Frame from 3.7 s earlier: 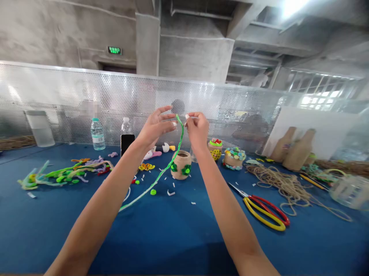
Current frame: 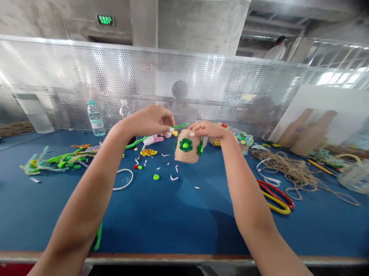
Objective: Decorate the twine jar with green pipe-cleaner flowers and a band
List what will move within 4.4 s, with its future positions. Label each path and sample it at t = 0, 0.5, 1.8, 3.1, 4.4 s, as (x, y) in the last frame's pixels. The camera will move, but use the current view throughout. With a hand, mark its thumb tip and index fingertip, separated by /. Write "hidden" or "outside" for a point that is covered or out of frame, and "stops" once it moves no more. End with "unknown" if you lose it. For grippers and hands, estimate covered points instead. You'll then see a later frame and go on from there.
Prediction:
twine-wrapped jar with green flowers: (189, 147) (206, 132) (176, 157) stops
long green pipe cleaner: (134, 144) (102, 154) (113, 162) (108, 163) (118, 148)
left hand: (168, 131)/(174, 130) (187, 131)/(189, 134) (168, 149)/(169, 149) (167, 150)/(165, 151) (164, 152)/(160, 158)
right hand: (191, 132)/(196, 138) (225, 115)/(221, 121) (176, 141)/(179, 146) (180, 150)/(182, 152) (178, 150)/(176, 151)

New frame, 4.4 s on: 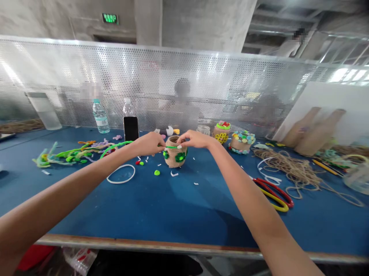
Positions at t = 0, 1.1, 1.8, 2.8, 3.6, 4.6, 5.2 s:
long green pipe cleaner: (121, 144) (125, 139) (126, 139) (129, 138) (134, 138) (118, 151) (130, 141)
left hand: (164, 149)/(160, 155) (168, 145)/(163, 150) (166, 147)/(162, 150) (170, 145)/(159, 150) (171, 144)/(168, 136) (167, 143)/(169, 142) (162, 140)/(164, 141)
right hand: (179, 147)/(177, 148) (186, 146)/(182, 145) (186, 146)/(180, 144) (185, 145)/(182, 142) (182, 144)/(176, 135) (167, 147)/(177, 148) (172, 145)/(180, 143)

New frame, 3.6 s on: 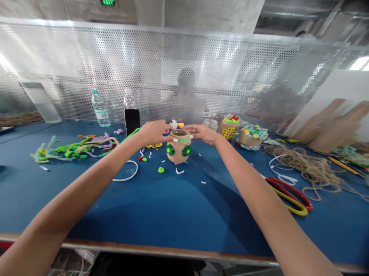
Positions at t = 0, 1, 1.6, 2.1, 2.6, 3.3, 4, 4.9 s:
long green pipe cleaner: (135, 132) (118, 147) (131, 136) (133, 133) (161, 135) (134, 136) (161, 135) (126, 121)
left hand: (176, 139)/(173, 131) (171, 138)/(174, 137) (166, 135)/(168, 136) (165, 134)/(168, 133) (151, 135)/(160, 129) (151, 139)/(150, 137) (153, 131)/(151, 132) (158, 135)/(155, 135)
right hand: (189, 139)/(182, 130) (172, 142)/(183, 143) (178, 140)/(186, 139) (175, 139)/(184, 136) (178, 140)/(182, 136) (180, 140)/(178, 134) (171, 142)/(176, 136) (168, 142)/(168, 138)

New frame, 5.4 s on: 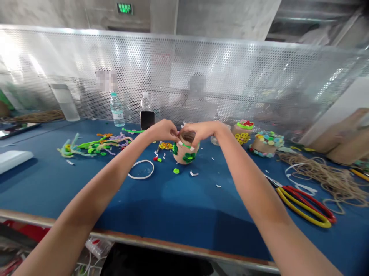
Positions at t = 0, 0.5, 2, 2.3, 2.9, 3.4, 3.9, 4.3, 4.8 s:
twine-wrapped jar with green flowers: (186, 150) (185, 151) (183, 155) (184, 155) (184, 155) (184, 155) (184, 156) (187, 156) (189, 156)
left hand: (179, 142)/(176, 138) (174, 144)/(176, 144) (170, 145)/(171, 147) (171, 146)/(172, 148) (172, 144)/(178, 146) (170, 145)/(172, 148) (170, 144)/(174, 142) (175, 148)/(177, 148) (173, 150)/(172, 152)
right hand: (192, 148)/(179, 139) (200, 143)/(177, 141) (179, 148)/(177, 144) (181, 146)/(175, 143) (181, 145)/(172, 144) (182, 145)/(175, 144) (178, 142)/(171, 136) (183, 153)/(179, 144) (191, 153)/(180, 144)

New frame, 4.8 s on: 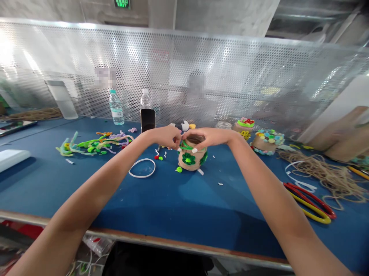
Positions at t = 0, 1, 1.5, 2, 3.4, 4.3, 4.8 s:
twine-wrapped jar with green flowers: (192, 155) (194, 155) (195, 157) (197, 158) (201, 157) (205, 158) (208, 160)
long green pipe cleaner: (187, 146) (191, 148) (194, 150) (202, 152) (198, 150) (205, 151) (207, 153)
left hand: (175, 148)/(174, 150) (181, 147)/(180, 147) (184, 147)/(183, 147) (189, 149)/(181, 149) unknown
right hand: (193, 151)/(182, 142) (189, 151)/(191, 147) (201, 154)/(186, 140) (192, 155)/(193, 148) (204, 158)/(197, 146) (217, 158)/(195, 142) (209, 153)/(206, 145)

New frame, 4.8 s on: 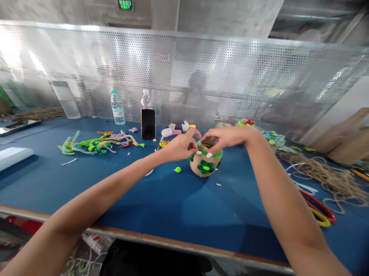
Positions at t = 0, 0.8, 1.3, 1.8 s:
left hand: (194, 151)/(200, 141) (191, 156)/(199, 137) (197, 150)/(209, 152) (200, 151)/(208, 145)
right hand: (207, 153)/(204, 145) (225, 165)/(198, 136) (220, 160)/(210, 143) (221, 159)/(212, 144)

